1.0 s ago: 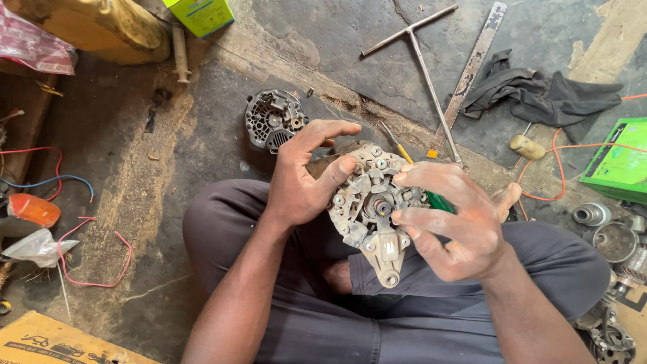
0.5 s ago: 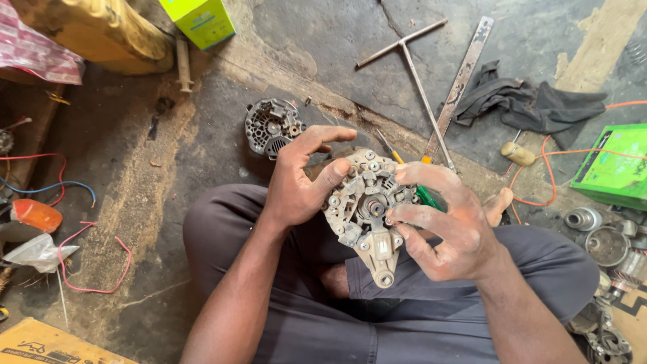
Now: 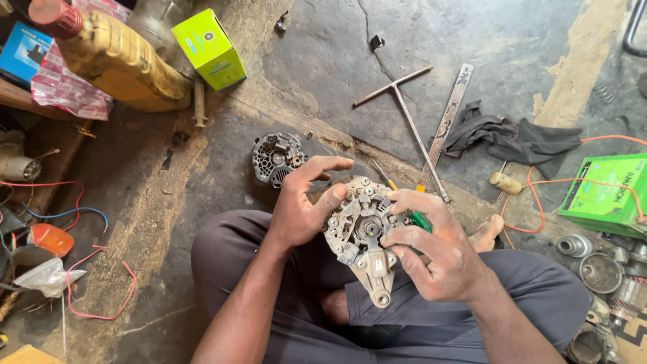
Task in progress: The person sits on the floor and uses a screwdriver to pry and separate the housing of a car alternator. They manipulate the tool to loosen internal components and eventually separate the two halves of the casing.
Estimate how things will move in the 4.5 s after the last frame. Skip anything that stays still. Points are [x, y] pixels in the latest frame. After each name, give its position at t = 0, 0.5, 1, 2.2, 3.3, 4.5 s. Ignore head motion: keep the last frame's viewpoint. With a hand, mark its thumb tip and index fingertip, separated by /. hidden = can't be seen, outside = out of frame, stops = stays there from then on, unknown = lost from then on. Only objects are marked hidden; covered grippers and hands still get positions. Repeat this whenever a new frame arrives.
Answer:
green-handled screwdriver with yellow shaft: [406, 208] [406, 208] [423, 215] outside outside [345, 319]
left hand: [346, 189]/[347, 163] [340, 183]/[341, 161] [316, 163]/[317, 156] [330, 329]/[354, 322] [315, 334]/[329, 321] [352, 341]/[347, 332]
right hand: [390, 248]/[389, 239] [415, 191]/[422, 173] [414, 208]/[419, 199] outside/[360, 340] [387, 347]/[375, 317] [385, 345]/[376, 335]

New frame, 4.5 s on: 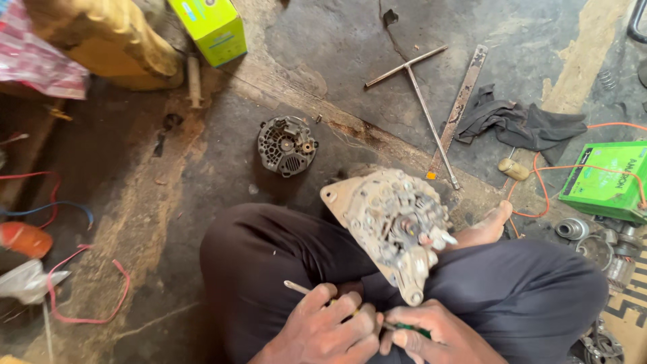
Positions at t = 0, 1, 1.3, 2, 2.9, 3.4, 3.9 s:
silver car alternator: [391, 222] [391, 222] [391, 222] [391, 222] [415, 248] [412, 251] [413, 254]
green-handled screwdriver with yellow shaft: [384, 324] outside outside [556, 341] [554, 345] [540, 359] [583, 354]
left hand: [375, 340]/[369, 330] outside/[441, 351] outside [464, 294]/[501, 284] [408, 287]/[437, 203] [406, 298]/[438, 201] [418, 314]/[448, 218]
right hand: [398, 339]/[384, 327] outside outside outside outside outside/[590, 345] outside

